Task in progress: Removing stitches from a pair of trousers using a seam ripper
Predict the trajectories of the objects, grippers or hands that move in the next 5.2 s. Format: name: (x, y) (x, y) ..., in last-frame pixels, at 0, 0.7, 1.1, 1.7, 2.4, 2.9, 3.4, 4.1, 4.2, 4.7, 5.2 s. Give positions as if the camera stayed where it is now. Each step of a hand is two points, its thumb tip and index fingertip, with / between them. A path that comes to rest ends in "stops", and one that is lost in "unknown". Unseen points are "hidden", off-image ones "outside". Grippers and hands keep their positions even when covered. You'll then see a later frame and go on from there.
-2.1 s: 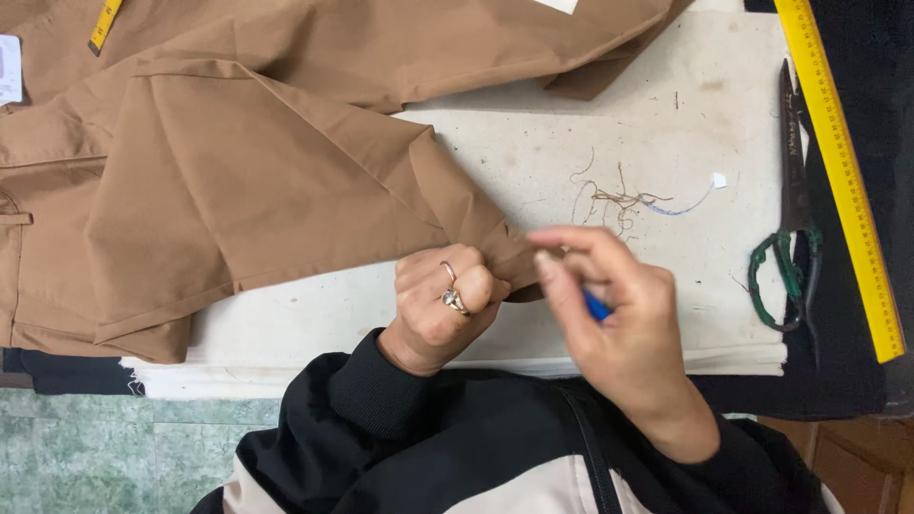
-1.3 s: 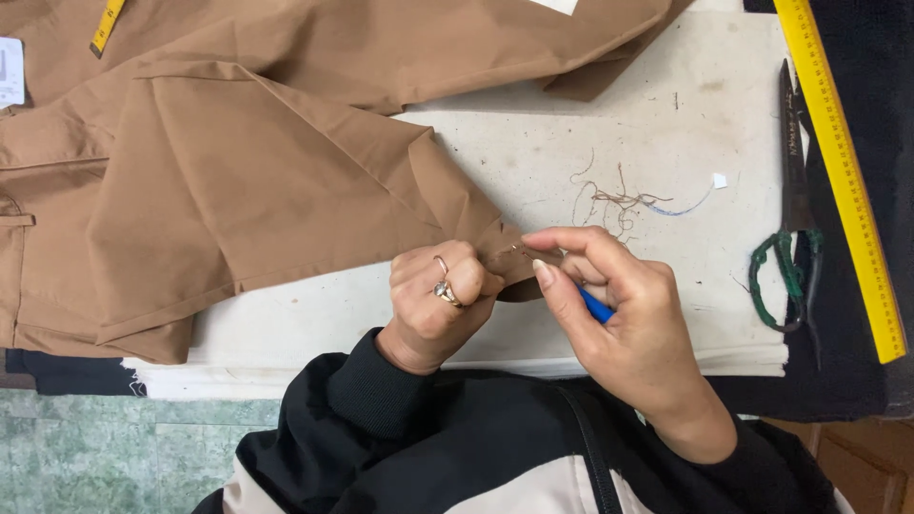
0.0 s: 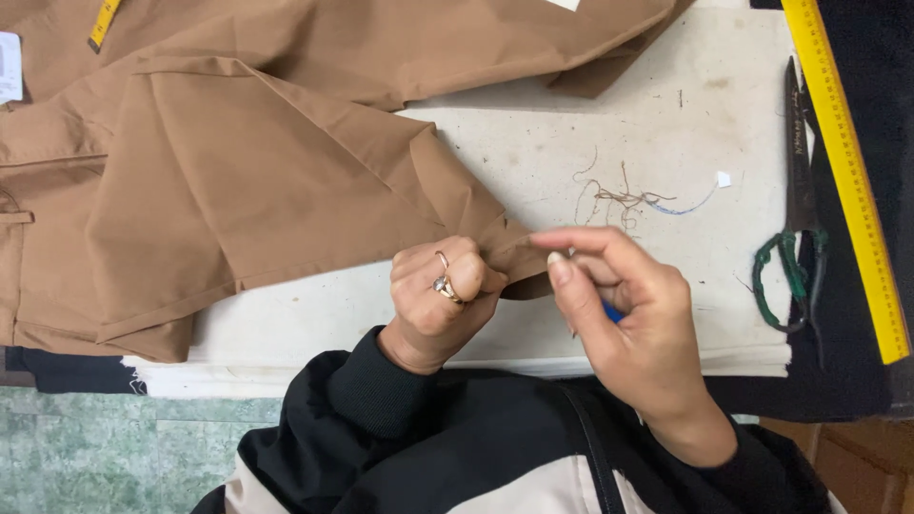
blue-handled seam ripper: (607, 307) (580, 253) (630, 306) (605, 301) (631, 305) (621, 307) (613, 304) (617, 301) (617, 301) (635, 215) (614, 301)
right hand: (552, 266)/(536, 245) (575, 245)/(566, 222) (569, 268)/(555, 240) (555, 269)/(540, 249) (579, 256)/(560, 235) (567, 263)/(549, 246) (559, 262)/(542, 248) (557, 264)/(537, 244) (557, 263)/(538, 243) (630, 218)/(607, 205) (555, 263)/(539, 246)

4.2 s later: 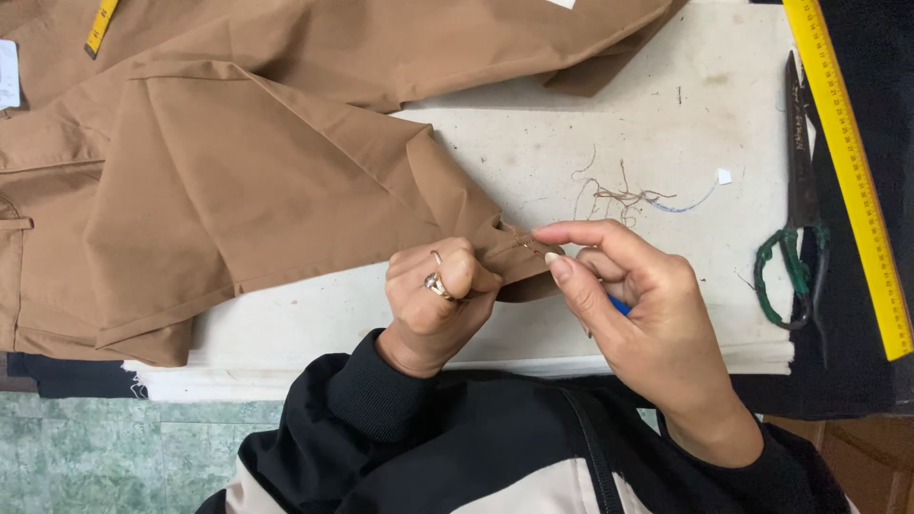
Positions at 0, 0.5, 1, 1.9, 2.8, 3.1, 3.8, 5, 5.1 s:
blue-handled seam ripper: (614, 301) (631, 215) (611, 301) (618, 302) (592, 244) (621, 300) (579, 246) (621, 252) (593, 266)
left hand: (472, 243)/(470, 292) (464, 247)/(470, 293) (474, 246)/(472, 295) (481, 249)/(476, 294) (468, 246)/(466, 296) (472, 249)/(467, 296) (459, 250)/(453, 300) (465, 242)/(472, 292) (471, 239)/(475, 284)
right hand: (553, 264)/(534, 244) (626, 218)/(603, 204) (552, 264)/(535, 247) (556, 265)/(535, 251) (580, 250)/(557, 229) (560, 263)/(535, 249) (569, 245)/(541, 235) (575, 247)/(572, 214) (535, 276)/(552, 241)

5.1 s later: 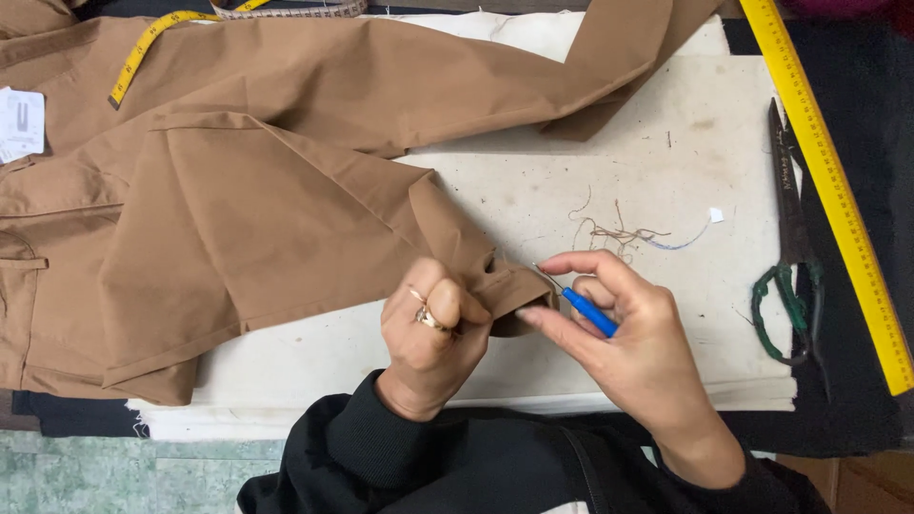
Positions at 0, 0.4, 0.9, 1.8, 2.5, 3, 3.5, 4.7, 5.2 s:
blue-handled seam ripper: (580, 304) (593, 286) (589, 330) (594, 256) (589, 329) (603, 328) (602, 333) (600, 331) (602, 322)
left hand: (462, 280)/(466, 323) (488, 268)/(496, 287) (490, 271)/(488, 304) (490, 274)/(474, 321) (509, 280)/(489, 314) (486, 275)/(484, 315) (490, 277)/(483, 317) (494, 277)/(486, 318) (500, 283)/(491, 320)
right hand: (525, 314)/(540, 280) (564, 288)/(557, 269) (540, 303)/(517, 274) (586, 264)/(568, 242) (538, 303)/(523, 281) (548, 284)/(525, 274) (546, 301)/(520, 281) (542, 301)/(520, 284) (542, 285)/(519, 274)

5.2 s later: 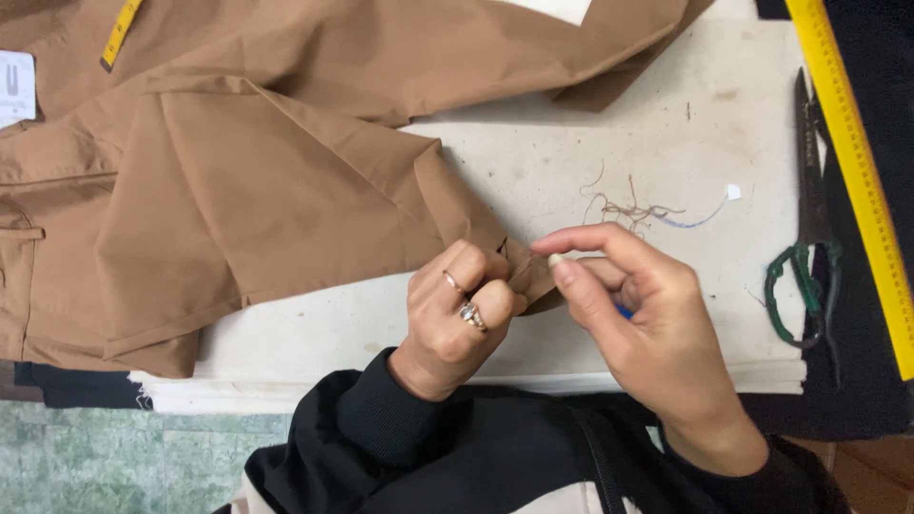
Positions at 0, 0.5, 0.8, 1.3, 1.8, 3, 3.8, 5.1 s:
blue-handled seam ripper: (620, 307) (619, 311) (615, 310) (617, 312) (569, 270) (585, 260) (623, 316) (564, 273)
left hand: (513, 264)/(503, 303) (493, 257)/(488, 305) (512, 267)/(486, 308) (496, 261)/(485, 312) (491, 260)/(482, 312) (490, 258)/(484, 311) (494, 265)/(485, 313) (482, 265)/(475, 317)
right hand: (558, 267)/(533, 255) (560, 280)/(536, 259) (556, 283)/(533, 263) (558, 283)/(532, 266) (563, 262)/(540, 260) (583, 258)/(567, 236) (564, 283)/(537, 268) (570, 270)/(545, 265)

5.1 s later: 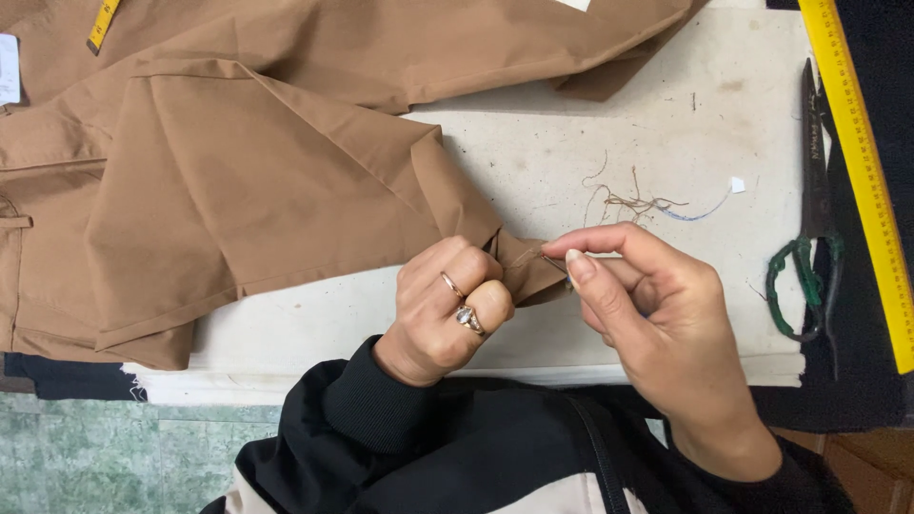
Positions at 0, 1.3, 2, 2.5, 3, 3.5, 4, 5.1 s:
blue-handled seam ripper: (567, 267) (629, 311) (638, 228) (629, 312) (630, 312) (614, 233) (630, 312) (625, 312)
left hand: (483, 258)/(476, 312) (499, 277)/(487, 313) (491, 255)/(481, 315) (505, 271)/(480, 309) (498, 265)/(480, 312) (493, 266)/(476, 313) (498, 267)/(477, 310) (501, 266)/(484, 310)
right hand: (574, 264)/(548, 258) (571, 278)/(544, 266) (639, 231)/(612, 217) (565, 285)/(541, 263) (566, 284)/(542, 268) (622, 235)/(606, 221) (567, 283)/(542, 263) (564, 280)/(540, 267)

